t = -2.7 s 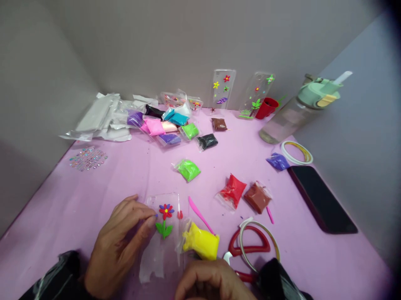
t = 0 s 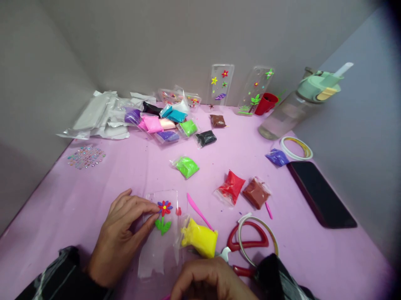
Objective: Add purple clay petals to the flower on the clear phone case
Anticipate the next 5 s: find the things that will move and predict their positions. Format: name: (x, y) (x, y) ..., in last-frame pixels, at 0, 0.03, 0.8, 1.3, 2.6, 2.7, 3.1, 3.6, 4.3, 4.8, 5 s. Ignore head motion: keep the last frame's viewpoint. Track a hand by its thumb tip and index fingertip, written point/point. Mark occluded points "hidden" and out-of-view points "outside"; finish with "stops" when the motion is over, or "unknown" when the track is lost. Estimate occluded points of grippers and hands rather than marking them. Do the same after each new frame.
small purple clay piece: hidden hidden hidden (179, 291) (143, 299) (143, 299) (143, 298) (144, 299) outside outside hidden
left hand: (156, 216)/(159, 214) (156, 216)/(159, 214) (157, 216)/(159, 213) (149, 227)/(158, 223) (134, 280)/(142, 296) (135, 280)/(143, 293) (138, 285)/outside (138, 285)/outside (117, 256)/(130, 238) (98, 265)/(106, 268) (93, 257)/(109, 267)
right hand: outside outside outside outside/(172, 288) outside/(147, 291) outside/(147, 291) outside/(156, 287) outside/(159, 283) unknown

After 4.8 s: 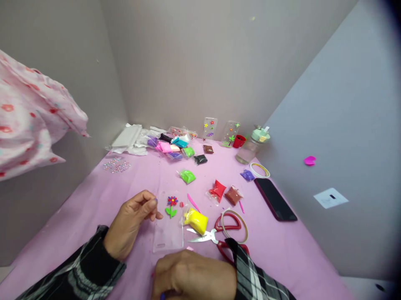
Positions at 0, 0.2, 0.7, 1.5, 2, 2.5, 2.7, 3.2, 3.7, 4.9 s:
small purple clay piece: (163, 297) hidden hidden hidden hidden hidden (187, 214) stops
bag of yellow clay: (197, 221) (197, 221) (197, 221) (207, 204) (206, 210) stops
left hand: (159, 197)/(154, 210) (157, 194)/(155, 210) (162, 197)/(160, 202) (162, 200)/(160, 205) (162, 212)/(157, 217) (163, 207)/(164, 201) (160, 199)/(157, 207) (161, 201)/(151, 213) (161, 202)/(150, 214) (161, 202)/(154, 212)
right hand: outside outside (174, 253)/(175, 250) (196, 215)/(197, 223) (188, 218)/(184, 218) (190, 216)/(182, 211) (189, 206)/(185, 207) (186, 208)/(185, 209) (182, 203)/(178, 201) (198, 188)/(195, 191)

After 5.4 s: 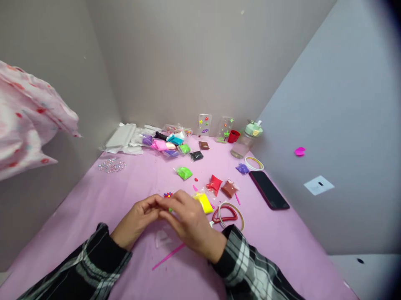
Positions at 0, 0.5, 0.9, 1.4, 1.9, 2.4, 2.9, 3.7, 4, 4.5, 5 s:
small red clay piece: (196, 179) (196, 179) (195, 179) (215, 185) (228, 187) hidden hidden hidden hidden hidden hidden
bag of red clay: (214, 184) (214, 184) (214, 184) (214, 184) (214, 184) (214, 184) (216, 179) (202, 196) (198, 195) (203, 198) (206, 215)
left hand: (168, 208)/(166, 210) (162, 198)/(163, 206) (165, 203)/(167, 204) (165, 203)/(167, 202) (164, 201)/(163, 204) (160, 202)/(154, 211) (178, 202)/(170, 221) (203, 200)/(199, 209) (197, 203)/(194, 210) (200, 203)/(197, 210) (204, 204)/(202, 211)
right hand: (167, 206)/(162, 204) (168, 205)/(162, 204) (199, 179)/(196, 182) (218, 187)/(214, 183) (232, 179)/(230, 196) (221, 180)/(225, 192) (214, 192)/(211, 194) (202, 203)/(202, 207) (205, 202)/(205, 205) (215, 195)/(208, 194) (204, 202)/(198, 203)

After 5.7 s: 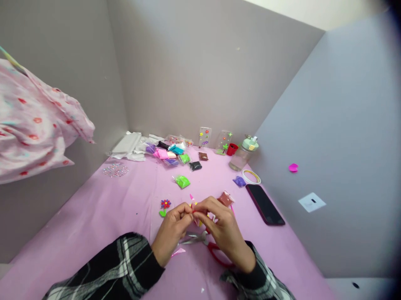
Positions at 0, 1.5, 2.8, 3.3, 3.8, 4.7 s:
bag of red clay: (197, 217) (195, 213) (192, 209) (191, 205) (193, 205) (196, 207)
left hand: (196, 215)/(191, 220) (193, 216)/(189, 223) (193, 218)/(189, 224) (189, 214)/(184, 220) (189, 213)/(183, 221) (190, 207)/(188, 213)
right hand: (196, 212)/(192, 213) (199, 210)/(198, 211) (200, 217)/(200, 215) (202, 218)/(189, 214) (201, 218)/(189, 216) (197, 219)/(195, 220)

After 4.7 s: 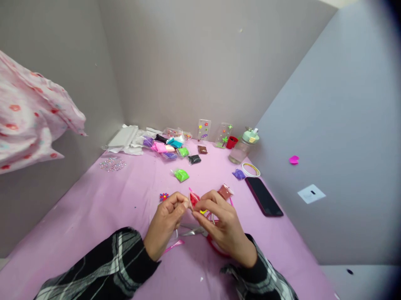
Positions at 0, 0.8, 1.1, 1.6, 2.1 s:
bag of red clay: (195, 200) (193, 213) (192, 211) (192, 213) (202, 196)
left hand: (189, 200)/(187, 206) (191, 206)/(192, 207) (191, 206)/(192, 210) (188, 206)/(191, 210) (185, 201)/(187, 192)
right hand: (196, 212)/(194, 213) (199, 208)/(195, 211) (198, 209)/(194, 212) (198, 208)/(193, 211) (211, 190)/(206, 191)

